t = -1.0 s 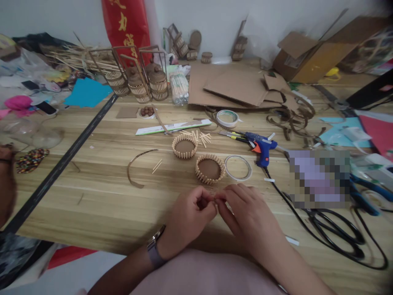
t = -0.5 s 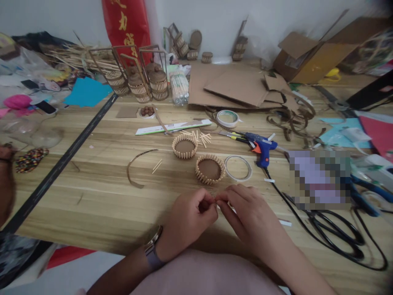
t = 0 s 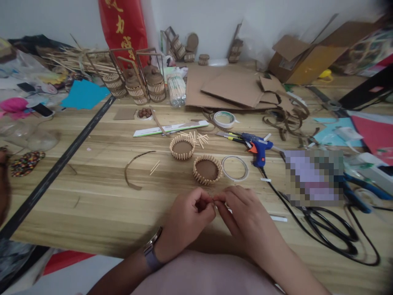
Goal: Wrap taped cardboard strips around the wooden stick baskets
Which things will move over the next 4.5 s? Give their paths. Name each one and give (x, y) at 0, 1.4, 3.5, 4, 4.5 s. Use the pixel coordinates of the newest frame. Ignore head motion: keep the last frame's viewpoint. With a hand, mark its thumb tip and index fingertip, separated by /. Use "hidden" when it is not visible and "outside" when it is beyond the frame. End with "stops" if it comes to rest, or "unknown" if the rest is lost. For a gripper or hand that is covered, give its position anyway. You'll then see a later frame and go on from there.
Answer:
long taped cardboard strip: (230, 210) (233, 211) (207, 182) (202, 197) (210, 199)
left hand: (211, 205)/(211, 210) (211, 206)/(212, 209) (156, 179)/(152, 176) (159, 187)/(156, 179) (177, 185)/(172, 182)

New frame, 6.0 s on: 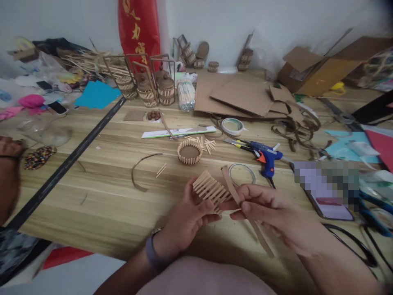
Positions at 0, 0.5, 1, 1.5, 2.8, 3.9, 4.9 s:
long taped cardboard strip: (247, 213) (221, 215) (221, 213) (221, 213) (218, 215) (223, 217) (236, 219)
left hand: (216, 201)/(205, 180) (204, 197)/(196, 172) (203, 205)/(196, 171) (207, 202)/(198, 170) (199, 188)/(210, 181) (196, 183)/(201, 168) (223, 219)/(191, 169)
right hand: (237, 204)/(238, 209) (236, 227)/(241, 240) (230, 223)/(235, 234) (230, 221)/(235, 233) (228, 216)/(234, 229) (225, 211)/(229, 219) (222, 215)/(221, 214)

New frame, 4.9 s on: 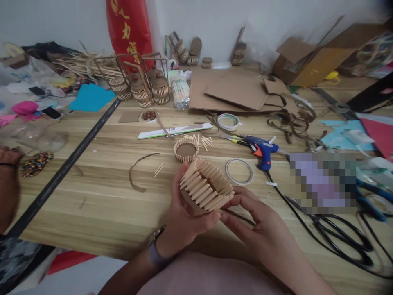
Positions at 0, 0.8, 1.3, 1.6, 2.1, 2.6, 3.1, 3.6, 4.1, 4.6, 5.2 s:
long taped cardboard strip: (232, 213) (216, 206) (212, 211) (212, 215) (218, 204) (235, 211) (222, 203) (220, 200) (218, 201) (215, 201) (213, 204)
round wooden stick basket: (206, 187) (196, 179) (204, 185) (207, 187) (211, 180) (208, 183) (187, 172) (184, 170) (188, 174) (183, 172) (183, 174)
left hand: (220, 214)/(186, 166) (196, 195)/(187, 159) (197, 203)/(201, 167) (198, 203)/(207, 171) (195, 187)/(187, 172) (223, 205)/(188, 167) (194, 195)/(171, 160) (182, 186)/(181, 162) (175, 187)/(192, 169) (173, 185)/(174, 167) (168, 185)/(175, 166)
right hand: (219, 211)/(218, 209) (229, 203)/(229, 211) (224, 199)/(222, 204) (225, 200)/(224, 205) (224, 198)/(225, 204) (223, 202)/(221, 208) (242, 199)/(234, 189) (246, 207)/(245, 211) (243, 201)/(243, 205) (249, 207)/(250, 214) (247, 209)/(248, 218)

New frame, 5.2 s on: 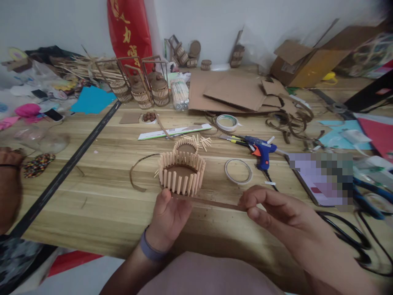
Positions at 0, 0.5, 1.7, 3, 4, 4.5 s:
long taped cardboard strip: (212, 202) (210, 209) (206, 198) (199, 207) (200, 211) (200, 221)
round wooden stick basket: (182, 174) (192, 186) (203, 179) (187, 182) (188, 185) (192, 190)
left hand: (167, 184)/(174, 166) (166, 197)/(189, 174) (179, 178)/(187, 167) (171, 197)/(191, 174) (169, 201)/(196, 173) (173, 215)/(193, 178)
right hand: (244, 206)/(246, 215) (234, 189)/(235, 195) (225, 184)/(227, 190) (231, 223)/(226, 191) (220, 211)/(222, 216) (223, 205)/(223, 215)

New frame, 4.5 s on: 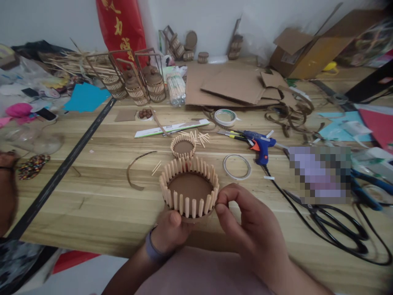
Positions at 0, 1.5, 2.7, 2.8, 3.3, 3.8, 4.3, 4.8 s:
long taped cardboard strip: (198, 219) (215, 214) hidden hidden hidden hidden hidden hidden
round wooden stick basket: (189, 188) (216, 193) (211, 190) stops
curved cardboard strip: hidden hidden (127, 167) (133, 162) (185, 187) (201, 192) (217, 207) (208, 208)
black scissors: (324, 219) (324, 219) (313, 211) (315, 212) (321, 217) (280, 238) (253, 240) (258, 243)
left hand: (170, 214)/(191, 175) (217, 215)/(207, 177) (135, 185)/(136, 185) (139, 184)/(140, 185) (184, 187)/(178, 200) (198, 195)/(195, 205) (217, 206)/(217, 216) (223, 206)/(221, 216)
right hand: (220, 202)/(221, 213) (230, 202)/(219, 184) (308, 209)/(305, 207) unknown

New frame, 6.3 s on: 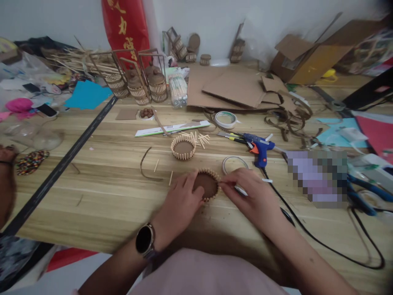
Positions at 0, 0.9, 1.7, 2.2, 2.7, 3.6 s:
round wooden stick basket: (206, 185) (198, 174) stops
thin white tape roll: (235, 166) (235, 166) (247, 181) (240, 186) (262, 221) (251, 216)
short cardboard piece: (220, 184) (222, 210) (220, 208) (222, 204) (225, 200) (226, 210)
left hand: (199, 197)/(198, 193) (220, 205)/(216, 213) (221, 201)/(221, 198) (222, 198)/(224, 201) (225, 192)/(220, 191) (220, 206)/(233, 206)
right hand: (224, 183)/(221, 186) (226, 212)/(232, 227) (248, 197)/(247, 197) (234, 201)/(230, 199) (263, 212)/(261, 218) (239, 209)/(237, 217)

